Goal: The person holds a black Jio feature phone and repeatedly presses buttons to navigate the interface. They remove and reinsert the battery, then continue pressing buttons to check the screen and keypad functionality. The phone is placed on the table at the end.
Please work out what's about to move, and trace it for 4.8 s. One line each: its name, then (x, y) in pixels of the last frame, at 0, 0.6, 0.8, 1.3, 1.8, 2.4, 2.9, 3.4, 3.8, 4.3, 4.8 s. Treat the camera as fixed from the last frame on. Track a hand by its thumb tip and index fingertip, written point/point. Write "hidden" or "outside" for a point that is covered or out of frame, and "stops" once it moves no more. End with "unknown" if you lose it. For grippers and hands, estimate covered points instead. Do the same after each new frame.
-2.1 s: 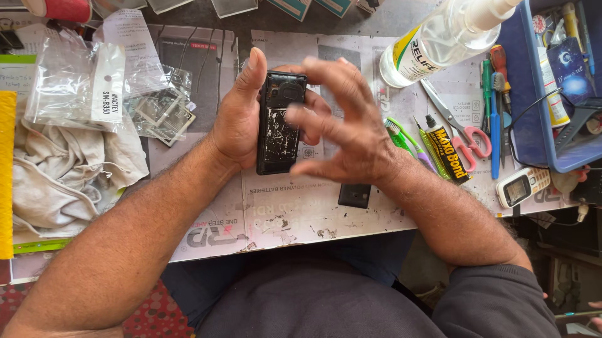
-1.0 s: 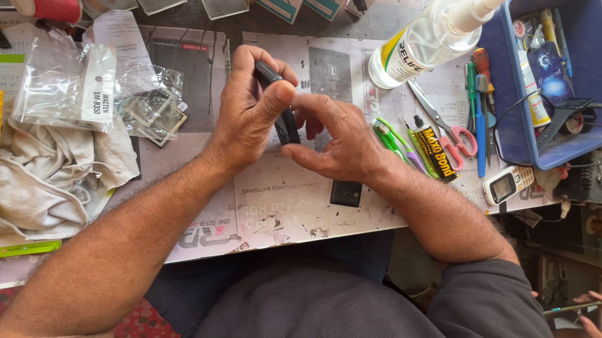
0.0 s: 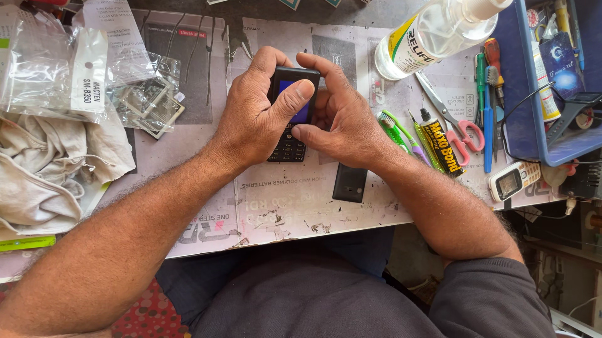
black Jio feature phone: (293, 115) (291, 125) (293, 124) (287, 135) (287, 139) (267, 151) (267, 154) (264, 152) (264, 138) (273, 142) (274, 142)
left hand: (309, 89)/(293, 73) (303, 99)/(300, 84) (314, 104)/(302, 86) (313, 124)/(297, 98) (319, 137)/(296, 99) (299, 149)/(272, 108) (297, 150)/(271, 112) (295, 149)/(269, 107) (292, 129)/(266, 97) (302, 132)/(277, 100) unknown
right hand: (299, 131)/(305, 55) (291, 136)/(294, 69) (295, 135)/(298, 68) (287, 147)/(293, 78) (291, 154)/(289, 80) (279, 160)/(271, 89) (280, 163)/(270, 94) (272, 160)/(265, 91) (277, 146)/(265, 77) (290, 152)/(276, 82) (287, 151)/(276, 81)

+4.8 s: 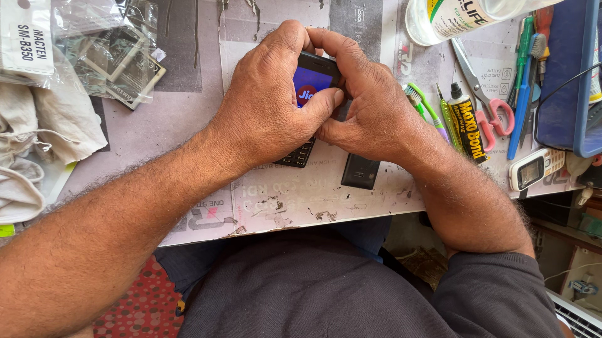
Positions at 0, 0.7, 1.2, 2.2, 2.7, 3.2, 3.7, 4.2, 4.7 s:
black Jio feature phone: (302, 106) (307, 106) (309, 105) (307, 109) (310, 110) (312, 109) (313, 107) stops
right hand: (314, 117)/(310, 31) (320, 116)/(317, 33) (321, 114)/(317, 33) (320, 120)/(317, 37) (319, 120)/(322, 42) (323, 115)/(321, 36) (324, 111)/(325, 38) (325, 114)/(329, 39) (324, 114)/(331, 39)

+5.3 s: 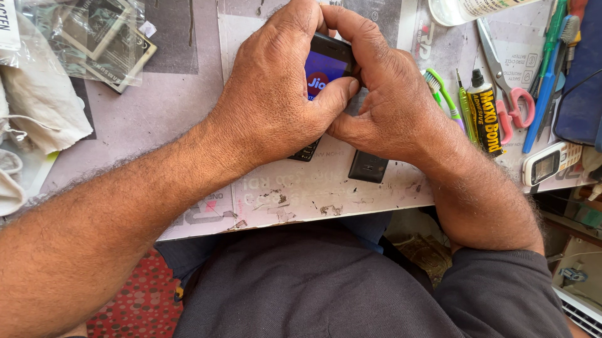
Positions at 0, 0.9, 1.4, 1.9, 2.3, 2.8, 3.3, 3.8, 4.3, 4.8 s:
black Jio feature phone: (314, 95) (317, 96) (317, 96) (318, 94) (320, 94) (332, 69) (346, 49) (362, 40) (356, 18) outside
left hand: (346, 83)/(329, 32) (355, 87)/(338, 29) (354, 87)/(337, 29) (349, 82)/(329, 35) (360, 42)/(335, 34) outside/(353, 4) (354, 7)/(374, 21) (351, 53)/(371, 35) (326, 25)/outside outside
right hand: (320, 106)/(330, 19) (315, 108)/(330, 23) (315, 108)/(328, 24) (327, 103)/(333, 16) (329, 88)/(327, 4) (367, 33)/outside (386, 5)/outside outside (406, 21)/outside (389, 5)/outside

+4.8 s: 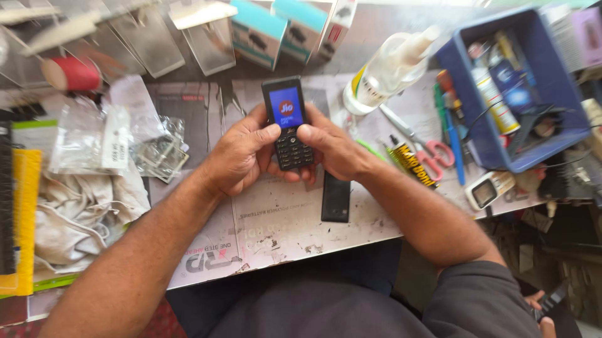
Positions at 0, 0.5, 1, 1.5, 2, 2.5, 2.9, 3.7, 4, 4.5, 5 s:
black Jio feature phone: (290, 124) (290, 130) (291, 137) (293, 136) (293, 142) stops
left hand: (276, 124)/(293, 105) (283, 122)/(298, 109) (275, 160)/(298, 121) (278, 163)/(301, 126) (276, 157)/(300, 134) (279, 160)/(294, 129) (281, 164)/(296, 130) (280, 162)/(297, 135) (279, 163)/(296, 134) (278, 174)/(296, 137) (275, 177)/(297, 132)
right hand: (302, 127)/(282, 112) (291, 111)/(268, 124) (309, 163)/(281, 121) (312, 173)/(291, 127) (314, 164)/(293, 120) (310, 177)/(293, 115) (303, 182)/(295, 116) (312, 167)/(290, 123) (308, 173)/(292, 126) (305, 176)/(290, 125) (300, 181)/(288, 132)

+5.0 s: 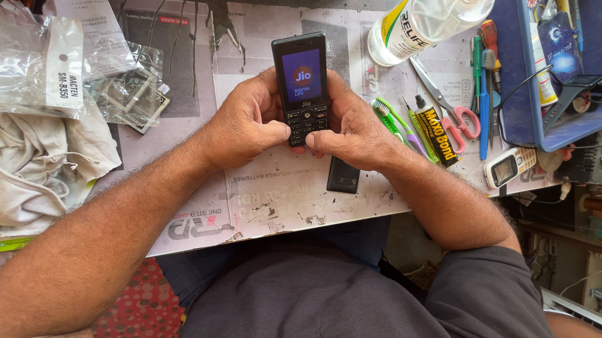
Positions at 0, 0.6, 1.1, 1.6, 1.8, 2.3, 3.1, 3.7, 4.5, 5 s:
black Jio feature phone: (304, 91) (304, 92) (304, 92) (304, 93) (305, 93) (305, 92) (304, 91) (300, 87) (391, 160) (357, 103)
left hand: (282, 133)/(313, 79) (285, 135)/(311, 80) (284, 136)/(310, 79) (284, 136)/(309, 81) (283, 137)/(310, 82) (285, 137)/(311, 81) (299, 116)/(313, 83) (302, 107)/(316, 72) outside/(465, 314) (468, 305)/(484, 273)
right hand: (311, 140)/(299, 79) (310, 140)/(298, 80) (310, 140)/(299, 80) (309, 140)/(299, 83) (309, 141)/(299, 80) (309, 141)/(299, 77) (306, 139)/(300, 76) (298, 104)/(300, 35) (382, 106)/(311, 19) (364, 61)/(327, 2)

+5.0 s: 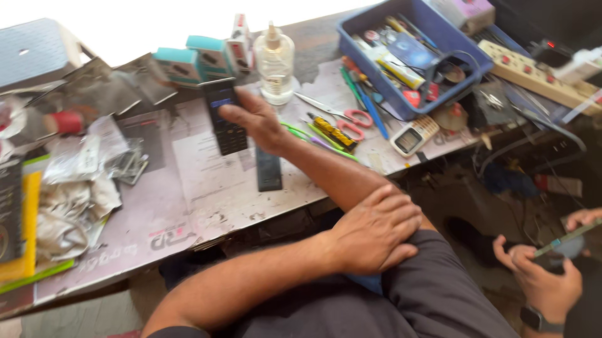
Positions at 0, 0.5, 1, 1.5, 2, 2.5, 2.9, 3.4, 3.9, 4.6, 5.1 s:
black Jio feature phone: (226, 116) (226, 123) (224, 130) (227, 127) (229, 127) (230, 127) (232, 130) (233, 133) stops
left hand: (416, 255)/(418, 221) (213, 125)/(197, 106) (224, 140)/(223, 123) (217, 145)/(219, 124) (222, 145)/(221, 124) (222, 145)/(220, 127) (224, 146)/(224, 126) (225, 150)/(227, 133) stops
right hand: (198, 91)/(187, 78) (214, 107)/(208, 102) (225, 141)/(224, 121) (243, 157)/(234, 130) (239, 154)/(231, 131) (245, 153)/(232, 130) (244, 150)/(235, 133) (239, 130)/(232, 134) (243, 128)/(235, 135) stops

